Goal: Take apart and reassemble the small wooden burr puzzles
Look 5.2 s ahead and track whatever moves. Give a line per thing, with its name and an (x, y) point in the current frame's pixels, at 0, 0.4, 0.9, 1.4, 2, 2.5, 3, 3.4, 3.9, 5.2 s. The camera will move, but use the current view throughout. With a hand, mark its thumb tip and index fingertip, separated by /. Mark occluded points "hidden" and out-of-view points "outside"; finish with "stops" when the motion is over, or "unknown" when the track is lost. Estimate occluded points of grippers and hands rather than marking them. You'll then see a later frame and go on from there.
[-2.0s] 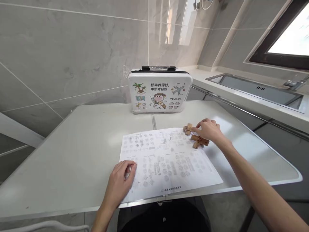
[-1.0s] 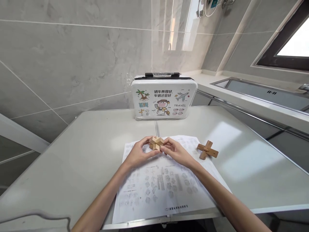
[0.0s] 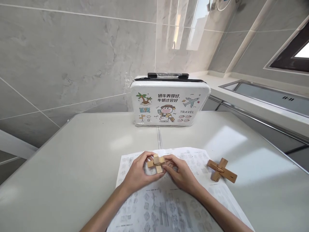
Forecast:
small light wooden burr puzzle: (157, 163) (157, 160) (157, 160) (156, 160) (157, 164) (156, 165) (145, 159) (139, 160) (135, 158) (135, 158)
left hand: (163, 173)/(156, 158) (161, 171)/(158, 156) (154, 162)/(155, 161) (147, 159)/(146, 164) (153, 174)/(148, 172) (159, 176)/(165, 164) (148, 161)/(150, 151) (143, 161)/(146, 151) (151, 170)/(157, 157) (161, 179)/(164, 181)
right hand: (164, 165)/(159, 161) (165, 161)/(162, 158) (164, 162)/(162, 160) (169, 161)/(170, 162) (169, 168)/(172, 170) (164, 170)/(165, 170) (164, 167)/(163, 170) (165, 166)/(164, 170) (165, 166)/(164, 169) (167, 160)/(168, 169)

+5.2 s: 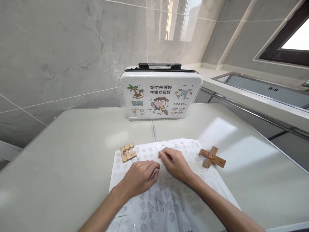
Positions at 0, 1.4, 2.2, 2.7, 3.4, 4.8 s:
brown wooden cross puzzle: (212, 157) (217, 158) (192, 141) (163, 157) (154, 158) (156, 160)
left hand: (155, 170)/(158, 172) (156, 170)/(158, 172) (155, 171)/(158, 172) (164, 177)/(153, 147) (163, 173)/(153, 146) (155, 159)/(158, 159)
right hand: (160, 152)/(162, 161) (209, 144)/(202, 152) (176, 144)/(176, 145) (160, 164)/(158, 167) (163, 156)/(159, 153) (161, 154)/(162, 158)

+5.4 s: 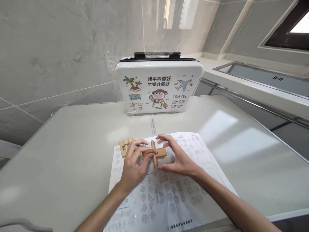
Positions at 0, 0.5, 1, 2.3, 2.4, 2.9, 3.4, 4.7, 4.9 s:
small light wooden burr puzzle: (126, 146) (126, 146) (126, 146) (126, 146) (126, 146) (126, 146) (126, 146) (132, 150) (133, 151)
brown wooden cross puzzle: (154, 153) (154, 152) (149, 150) (154, 157) (154, 157) (151, 157) stops
left hand: (150, 152)/(154, 152) (149, 149)/(151, 151) (144, 143)/(144, 149) (153, 151)/(151, 155) (153, 150)/(151, 156) (144, 144)/(141, 151) (146, 145)/(148, 150) (141, 146)/(136, 137) (141, 146)/(138, 140)
right hand: (156, 168)/(157, 138) (157, 166)/(159, 136) (161, 149)/(167, 131) (158, 167)/(155, 141) (159, 166)/(156, 142) (163, 166)/(162, 140) (162, 159)/(162, 132) (163, 164)/(155, 143) (162, 164)/(154, 144)

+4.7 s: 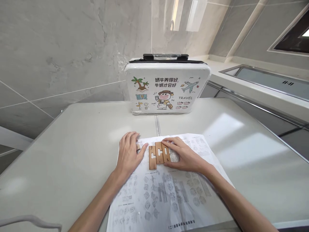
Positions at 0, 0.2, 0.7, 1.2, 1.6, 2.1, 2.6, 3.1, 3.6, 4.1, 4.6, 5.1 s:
small light wooden burr puzzle: (138, 147) (139, 148) hidden hidden hidden (118, 150) (118, 150) (118, 150) (118, 150) (118, 150) (118, 150) (124, 157)
brown wooden cross puzzle: (159, 155) (158, 154) (158, 154) (153, 154) (152, 154) (150, 155) (145, 149) (145, 148) (142, 143) stops
left hand: (146, 144)/(141, 135) (145, 144)/(143, 138) (160, 173)/(157, 146) (159, 169)/(156, 142) (158, 163)/(158, 143) (158, 161)/(156, 144) (152, 156)/(150, 140) (150, 152)/(151, 141) (154, 156)/(156, 148) (164, 172)/(165, 175) (151, 161)/(152, 154) (133, 161)/(128, 143)
right hand: (166, 163)/(160, 142) (166, 163)/(159, 142) (166, 163)/(159, 144) (162, 162)/(156, 145) (161, 161)/(156, 147) (162, 160)/(154, 142) (162, 160)/(156, 143) (162, 159)/(156, 144) (163, 157)/(157, 145) (164, 154)/(157, 148) (168, 145)/(165, 146) (169, 145)/(165, 147)

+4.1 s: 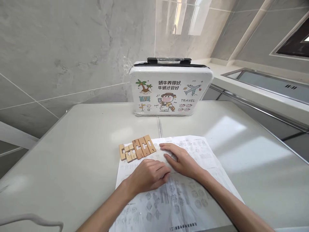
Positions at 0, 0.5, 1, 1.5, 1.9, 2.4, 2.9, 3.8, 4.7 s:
small light wooden burr puzzle: (127, 152) (127, 152) (129, 156) (129, 154) (158, 157) (182, 153) (177, 144) (175, 146) (172, 141)
left hand: (167, 172)/(167, 176) (154, 161)/(155, 154) (136, 161)/(131, 144) (135, 159)/(131, 144) (159, 161)/(156, 141) (182, 165)/(173, 139) (178, 158)/(167, 136) (181, 163)/(171, 142) (178, 157)/(168, 140)
right hand: (167, 155)/(160, 149) (171, 146)/(167, 147) (172, 146)/(168, 148) (172, 147)/(168, 147) (172, 146)/(164, 146) (173, 148)/(171, 157) (176, 138)/(173, 143) (173, 145)/(178, 141) (179, 137)/(173, 137)

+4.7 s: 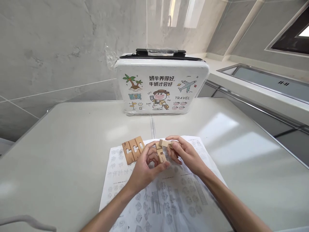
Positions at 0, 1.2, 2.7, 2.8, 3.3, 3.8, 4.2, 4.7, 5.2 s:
small light wooden burr puzzle: (162, 150) (162, 154) (164, 158) (164, 157) (157, 151) (156, 150) (154, 148) (155, 149) (158, 151)
left hand: (170, 163)/(160, 143) (172, 166)/(161, 144) (176, 175)/(169, 151) (176, 174)/(168, 150) (169, 160)/(157, 143) (168, 159)/(156, 142) (166, 158)/(154, 141) (165, 159)/(152, 140) (168, 161)/(157, 143)
right hand: (172, 142)/(165, 141) (166, 156)/(167, 152) (166, 148)/(176, 164) (169, 144)/(176, 162) (168, 147)/(172, 150) (167, 146)/(170, 152) (170, 141)/(168, 146) (167, 149)/(166, 158) (165, 150)/(171, 159)

